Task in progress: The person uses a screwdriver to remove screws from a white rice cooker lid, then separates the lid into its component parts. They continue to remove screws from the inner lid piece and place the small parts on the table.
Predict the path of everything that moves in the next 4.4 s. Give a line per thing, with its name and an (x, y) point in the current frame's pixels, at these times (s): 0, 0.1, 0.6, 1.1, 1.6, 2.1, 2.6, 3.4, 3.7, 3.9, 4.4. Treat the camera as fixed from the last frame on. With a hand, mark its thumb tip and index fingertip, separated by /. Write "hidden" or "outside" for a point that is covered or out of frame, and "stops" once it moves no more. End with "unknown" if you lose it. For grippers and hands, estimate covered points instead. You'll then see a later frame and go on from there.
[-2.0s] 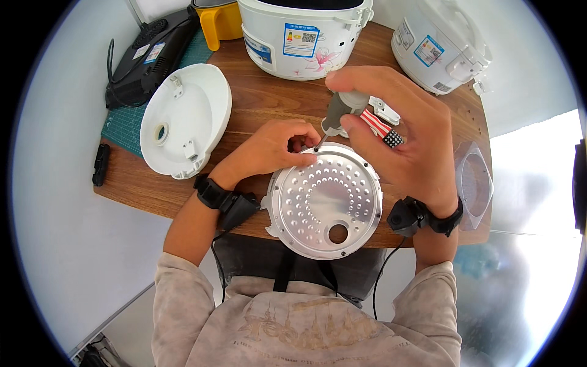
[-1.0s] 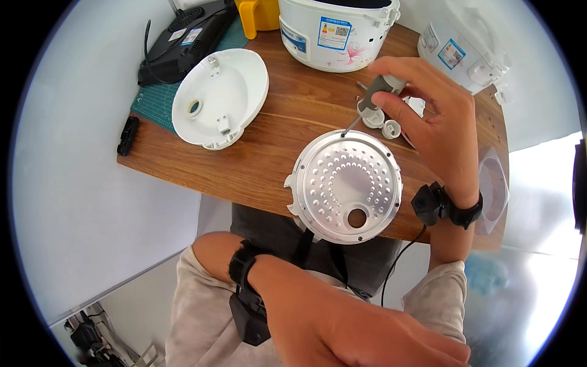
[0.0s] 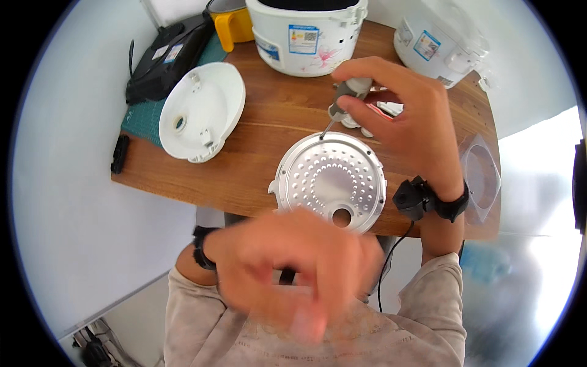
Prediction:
gray-handled screwdriver: (344, 99) (343, 97) (346, 97) (334, 95) (330, 91) (327, 92) (327, 93) (326, 91) (330, 90) (327, 90) (337, 88)
small dark screw: (322, 138) (323, 136) (323, 140) (318, 142) (315, 140) (316, 135) (307, 137) (312, 136) stops
left hand: (321, 325)/(333, 314) (337, 189)/(325, 184) (315, 164)/(310, 140) (323, 160)/(323, 135) (323, 160)/(323, 135) (315, 151)/(323, 138) stops
right hand: (343, 99)/(340, 72) (339, 100)/(340, 71) (339, 112)/(342, 73) (327, 106)/(326, 72) (328, 101)/(327, 66) (323, 105)/(321, 64) (331, 100)/(325, 64) (328, 99)/(325, 67) (331, 99)/(332, 65) (334, 91)/(333, 61) (336, 92)/(338, 61)

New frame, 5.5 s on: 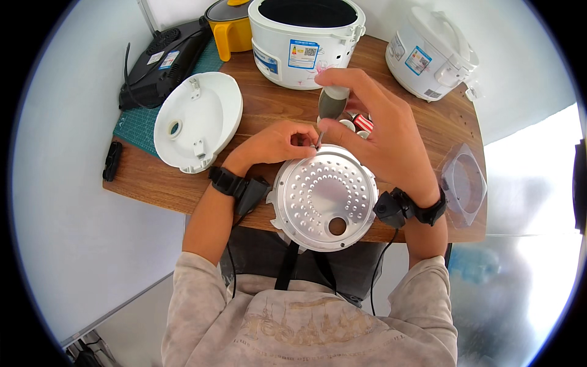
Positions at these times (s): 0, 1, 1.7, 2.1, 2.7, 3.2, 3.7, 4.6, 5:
gray-handled screwdriver: (331, 106) hidden hidden (387, 191) (322, 139) (338, 116) (344, 104) (358, 99) (350, 101)
round dimpled metal inner lid: (325, 197) (325, 196) (328, 197) (311, 218) (319, 203) (325, 191) (325, 189) (331, 187) (331, 188)
small dark screw: (317, 148) hidden hidden hidden hidden (349, 158) stops
left hand: (313, 155)/(315, 146) (311, 150)/(309, 147) (312, 154)/(310, 149) (305, 169)/(309, 155) (276, 195)/(275, 178) (288, 173)/(284, 154) (299, 157)/(300, 133) (318, 151)/(324, 137) (319, 151)/(323, 137)
right hand: (334, 120)/(323, 84) outside outside (361, 233)/(363, 196) (306, 156)/(322, 126) (322, 124)/(332, 97) (330, 114)/(345, 87) (348, 102)/(359, 82) (343, 106)/(343, 85)

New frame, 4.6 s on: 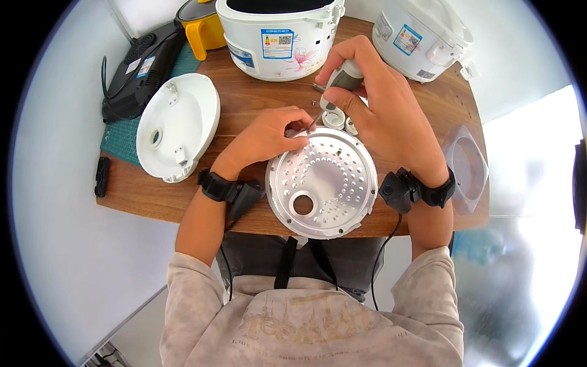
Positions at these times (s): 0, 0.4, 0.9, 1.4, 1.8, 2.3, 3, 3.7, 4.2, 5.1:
gray-handled screwdriver: (338, 87) (330, 91) (322, 87) (323, 86) (331, 87) (322, 88) (325, 87) (319, 85) (324, 83) (333, 80)
right hand: (328, 92)/(338, 68) (323, 97)/(319, 74) (307, 96)/(307, 64) (304, 96)/(314, 63) (318, 95)/(328, 57) (325, 98)/(309, 63) (331, 95)/(327, 64) (326, 93)/(319, 57) (331, 88)/(323, 57) (328, 87)/(323, 54)

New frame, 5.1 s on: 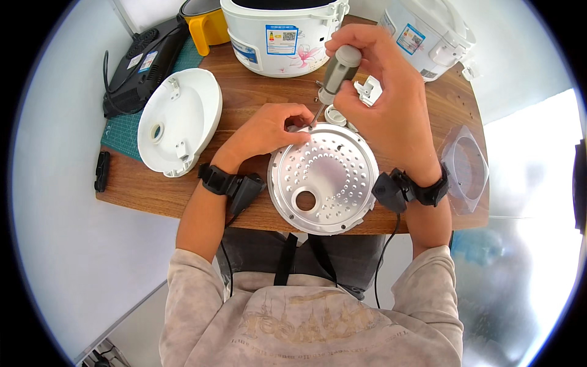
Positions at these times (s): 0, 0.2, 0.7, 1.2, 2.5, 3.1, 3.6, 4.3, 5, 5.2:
gray-handled screwdriver: (337, 76) (326, 76) (332, 79) (335, 78) (362, 69) (388, 59) (399, 68) (422, 81) (426, 82) (417, 81)
round dimpled metal inner lid: (323, 179) (323, 179) (323, 179) (323, 179) (322, 179) (324, 179) (324, 178) (311, 184) (321, 186) (329, 186)
small dark screw: (310, 128) (310, 128) (309, 127) (310, 128) hidden hidden (317, 147) (317, 147) hidden hidden
left hand: (307, 140)/(307, 124) (308, 140)/(308, 124) (309, 141)/(309, 123) (308, 140)/(308, 123) (308, 130)/(309, 124) (316, 143)/(324, 136) (291, 136)/(286, 124) (271, 161)/(272, 138) (300, 149)/(302, 131) (317, 144)/(309, 130)
right hand: (331, 83)/(327, 50) (336, 78)/(326, 45) (332, 83)/(329, 45) (331, 84)/(322, 45) (378, 77)/(367, 38) (405, 73)/(406, 27) (413, 77)/(409, 31) (432, 92)/(435, 44) (435, 93)/(439, 47) (429, 91)/(429, 47)

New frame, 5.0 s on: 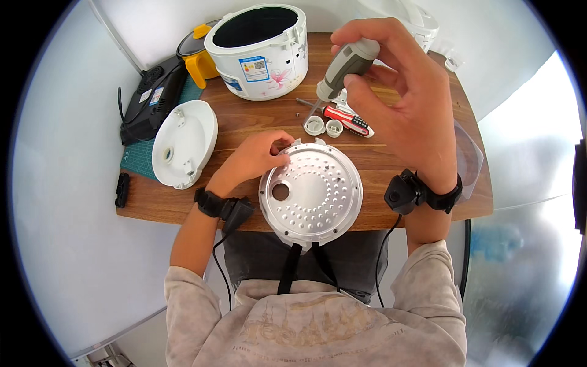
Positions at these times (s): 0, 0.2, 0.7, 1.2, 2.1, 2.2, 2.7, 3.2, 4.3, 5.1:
gray-handled screwdriver: (341, 73) (336, 75) (326, 85) (316, 91) (302, 126) (298, 132) (315, 144) (340, 135) (331, 99) (307, 97)
round dimpled metal inner lid: (311, 192) (318, 191) (323, 188) stops
left hand: (288, 160)/(289, 145) (302, 154)/(295, 143) (304, 157)/(308, 141) (306, 157)/(312, 140) (306, 154)/(307, 139) (307, 154)/(307, 139) (308, 154)/(313, 141) (308, 155)/(313, 131) stops
right hand: (357, 80)/(340, 41) (353, 80)/(336, 45) (330, 87)/(323, 60) (328, 93)/(310, 69) (305, 141)/(284, 120) (297, 150)/(280, 125) (294, 139)/(305, 132) (319, 130)/(332, 121) (322, 104)/(335, 78) (300, 105)/(303, 76)

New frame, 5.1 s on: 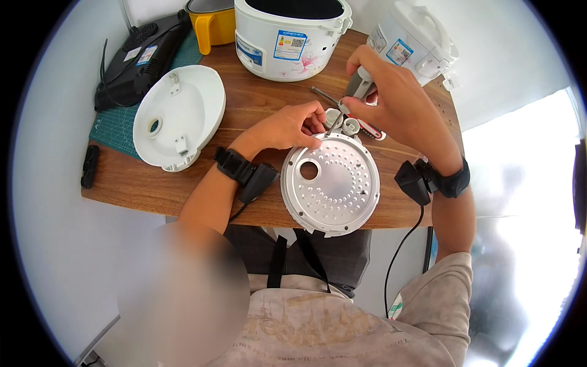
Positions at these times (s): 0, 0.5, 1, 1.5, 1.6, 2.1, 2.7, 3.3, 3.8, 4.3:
gray-handled screwdriver: (356, 92) (323, 90) (343, 109) (355, 108) (357, 111) (383, 108) (383, 99) (360, 88) (372, 83) (350, 78)
right hand: (346, 98)/(357, 70) (300, 101)/(319, 76) (326, 114)/(341, 98) (349, 112)/(359, 95) (355, 114)/(362, 96) (370, 100)/(389, 102) (376, 100)/(388, 86) (348, 64)/(366, 59) (360, 73)/(380, 64) (338, 79)/(345, 57)

